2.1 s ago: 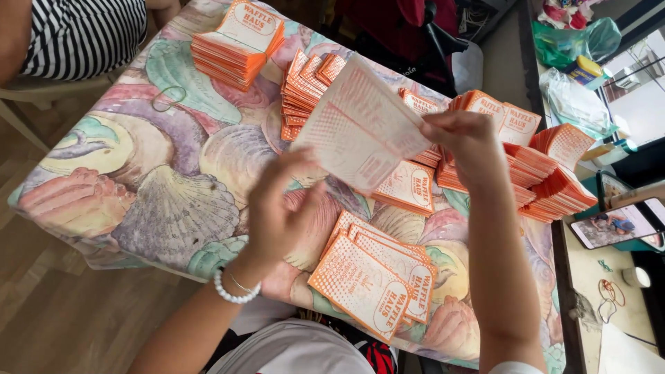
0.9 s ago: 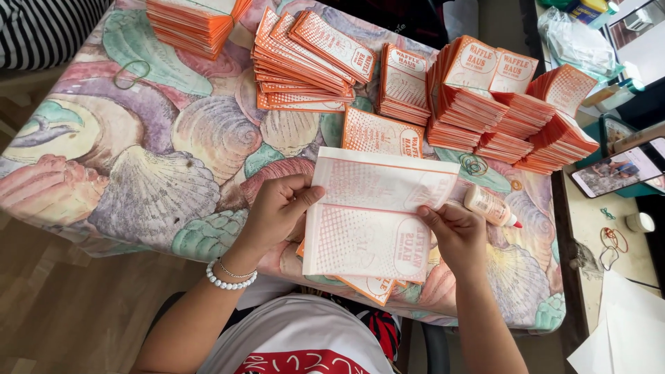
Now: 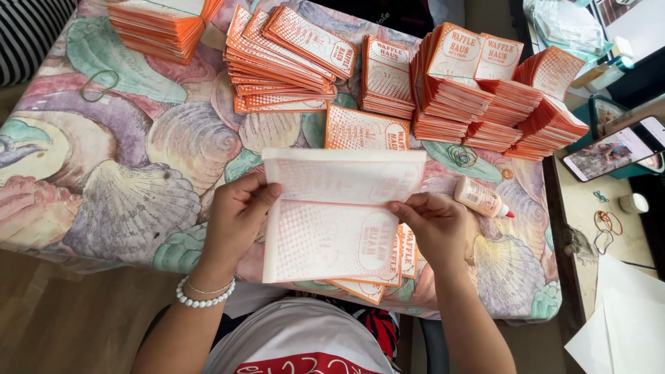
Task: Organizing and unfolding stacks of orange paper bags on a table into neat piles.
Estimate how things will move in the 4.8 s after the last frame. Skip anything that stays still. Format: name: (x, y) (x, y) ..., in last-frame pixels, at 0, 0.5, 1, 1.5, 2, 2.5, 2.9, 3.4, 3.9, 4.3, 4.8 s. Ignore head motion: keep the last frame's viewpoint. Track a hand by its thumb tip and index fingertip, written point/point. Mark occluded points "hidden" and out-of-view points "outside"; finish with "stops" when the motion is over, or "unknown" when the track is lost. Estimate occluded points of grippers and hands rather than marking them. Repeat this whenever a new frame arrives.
orange and white paper bag: (343, 213) (344, 236) (357, 240) hidden hidden hidden hidden hidden hidden hidden hidden
orange and white paper bag: (338, 213) (341, 235) (224, 136) (359, 248) (355, 241) (355, 241) hidden hidden hidden hidden hidden
orange and white paper bag: hidden hidden hidden hidden (308, 37) (297, 64) (333, 211) (374, 236) (358, 242) (384, 237) (450, 291)
orange and white paper bag: hidden hidden hidden hidden hidden (308, 67) (346, 195) (370, 225) (357, 227) (283, 194) (309, 207)
orange and white paper bag: hidden hidden hidden hidden hidden (308, 67) (346, 195) (370, 225) (355, 227) (283, 195) (311, 208)
left hand: (282, 178)/(288, 184) (285, 211)/(289, 213) (169, 166)/(166, 159) (307, 224)/(326, 226) (292, 202)/(306, 198) (266, 179)/(266, 163) (298, 161)/(301, 167) (307, 196)/(311, 200) (301, 197)/(306, 199) (233, 174)/(236, 181) (257, 185)/(259, 188)
right hand: (390, 207)/(398, 207) (389, 237)/(397, 230) (414, 229)/(403, 223) (458, 214)/(437, 210) (340, 86)/(332, 55) (356, 63)/(364, 55) (394, 148)/(428, 98) (406, 215)/(419, 199) (407, 216)/(410, 224) (433, 213)/(441, 214) (428, 271)/(428, 209)

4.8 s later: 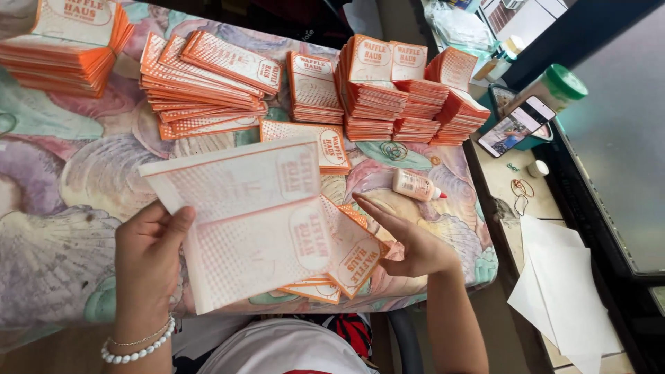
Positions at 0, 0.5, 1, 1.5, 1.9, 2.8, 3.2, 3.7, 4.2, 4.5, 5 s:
orange and white paper bag: (247, 220) (279, 236) (325, 248) (320, 265) (317, 276) (317, 276) (317, 276) (317, 276) (317, 276) hidden hidden
orange and white paper bag: (247, 220) (275, 236) (138, 169) (304, 245) (310, 238) (298, 249) (298, 249) (298, 249) (298, 249) (298, 249) hidden
orange and white paper bag: hidden hidden hidden hidden hidden (243, 61) (260, 110) (286, 199) (298, 210) (309, 216) (310, 214)
orange and white paper bag: hidden hidden hidden hidden hidden (237, 64) (241, 120) (278, 211) (300, 210) (311, 216) (302, 217)
orange and white paper bag: hidden hidden hidden hidden hidden (239, 63) (246, 117) (280, 209) (300, 210) (311, 216) (301, 217)
left hand: (191, 208)/(194, 211) (227, 221)/(210, 246) (59, 195)/(51, 162) (231, 221)/(257, 225) (250, 228)/(282, 228) (237, 84)/(237, 88) (222, 124)/(206, 117) (259, 213)/(245, 203) (285, 218)/(277, 209) (230, 230)/(240, 164) (231, 207)/(233, 217)
right hand: (373, 260)/(362, 202) (334, 212)/(335, 209) (369, 228)/(362, 225) (357, 266)/(359, 261) (374, 237)/(356, 217) (479, 174)/(485, 154) (473, 149)/(485, 145) (436, 147)/(439, 130) (351, 216)/(350, 202) (349, 202)/(351, 200) (353, 191)/(358, 210)

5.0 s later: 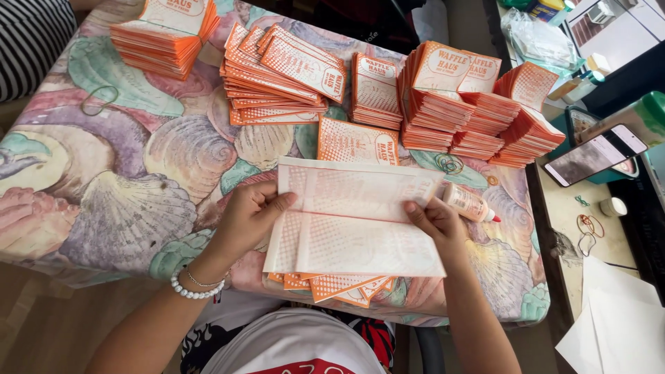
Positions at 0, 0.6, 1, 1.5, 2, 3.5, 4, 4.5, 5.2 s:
orange and white paper bag: (366, 218) (373, 273) (373, 273) hidden hidden hidden hidden hidden hidden
orange and white paper bag: (351, 218) (324, 198) (352, 218) (358, 262) hidden hidden hidden hidden hidden
orange and white paper bag: (351, 218) (323, 198) (340, 218) (285, 192) (335, 256) (318, 272) (318, 272) (318, 272) hidden
orange and white paper bag: hidden hidden hidden hidden (299, 63) (326, 164) (356, 238) (379, 260) hidden
orange and white paper bag: hidden hidden hidden hidden hidden (327, 164) (248, 163) (302, 185) (354, 242)
orange and white paper bag: hidden hidden hidden hidden hidden (328, 164) (247, 163) (302, 185) (265, 87)
left hand: (287, 198)/(287, 208) (270, 177)/(268, 192) (285, 190)/(286, 204) (224, 191)/(229, 174) (281, 232)/(309, 236) (275, 147)/(277, 140) (193, 144)/(191, 148) (248, 171)/(254, 171) (204, 67)/(225, 45)
right hand: (406, 201)/(408, 220) (401, 210)/(397, 177) (390, 202)/(398, 221) (408, 271)/(376, 250) (416, 225)/(407, 190) (366, 149)/(376, 128) (395, 215)/(395, 210) (398, 236)/(386, 177) (412, 239)/(397, 237)

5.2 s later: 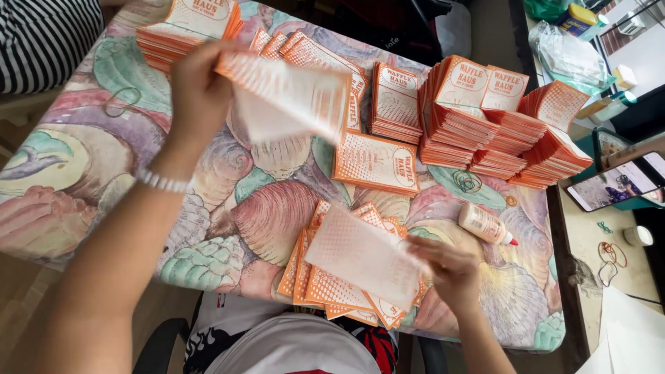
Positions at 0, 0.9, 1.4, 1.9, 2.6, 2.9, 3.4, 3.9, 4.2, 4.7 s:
loose stack of orange paper bags: (345, 272) (365, 269) (353, 236) (356, 232) (341, 239) (349, 241) (357, 237) (354, 237) (358, 243) (375, 237)
orange and white paper bag: (366, 255) (378, 281) hidden hidden hidden hidden hidden hidden hidden hidden
orange and white paper bag: (286, 96) (327, 91) stops
left hand: (227, 73)/(249, 52) (341, 291)/(316, 215) (333, 247)/(305, 176) (318, 252)/(318, 208) (320, 255)/(314, 212) (318, 252)/(314, 214) (322, 249)/(321, 220) (323, 252)/(321, 224) (320, 252)/(321, 245) (350, 257)/(348, 220)
right hand: (425, 255)/(411, 253) (362, 275)/(380, 224) (383, 245)/(392, 224) (391, 248)/(436, 193) (366, 240)/(358, 234) (383, 261)/(407, 201) (448, 273)/(450, 206) (354, 258)/(336, 210) (356, 251)/(337, 226) (369, 211)/(356, 204)

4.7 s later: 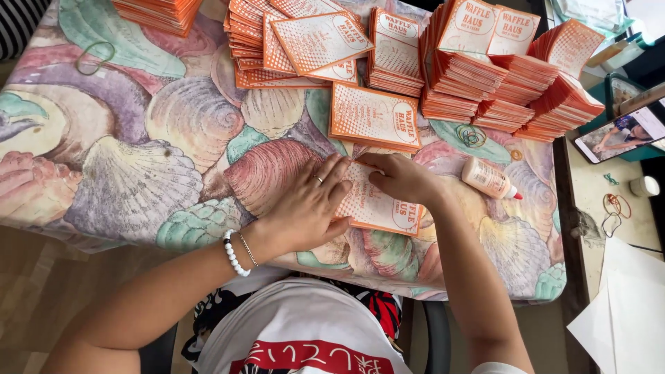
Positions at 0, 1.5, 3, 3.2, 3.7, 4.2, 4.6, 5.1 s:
left hand: (351, 221)/(348, 184) (340, 234)/(359, 185) (360, 212)/(361, 168) (363, 217)/(361, 169) (369, 216)/(363, 171) (367, 222)/(367, 172) (366, 224)/(368, 165) (376, 223)/(336, 134)
right hand: (370, 174)/(356, 168) (408, 193)/(446, 165) (378, 200)/(380, 165) (379, 203)/(386, 165) (364, 213)/(369, 175) (372, 199)/(368, 169) (376, 194)/(376, 172) (383, 183)/(386, 168)

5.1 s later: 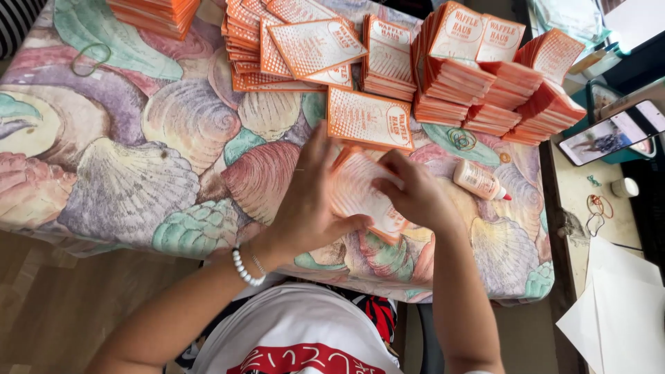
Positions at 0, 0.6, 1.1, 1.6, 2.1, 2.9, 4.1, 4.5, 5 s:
loose stack of orange paper bags: (368, 195) (387, 180) (385, 180) (377, 240) (396, 139) (379, 108) (382, 115) (382, 117) (370, 117)
neat stack of orange paper bags: (370, 118) (370, 118) (370, 118) (370, 118) (370, 118) (370, 118) (383, 105) (385, 103) (371, 104)
left hand: (373, 222)/(335, 135) (360, 190)/(352, 193) (356, 185)/(356, 193) (377, 244)/(383, 241) (370, 180)/(348, 139) (338, 101)/(322, 75) (344, 120)/(350, 94) (348, 117)/(344, 103) (348, 122)/(344, 105)
right hand: (378, 185)/(381, 170) (395, 203)/(462, 155) (382, 197)/(406, 139) (406, 254)/(394, 247) (450, 142)/(444, 153) (409, 125)/(411, 118) (409, 139)/(430, 95) (426, 121)/(491, 79) (376, 136)/(392, 78)

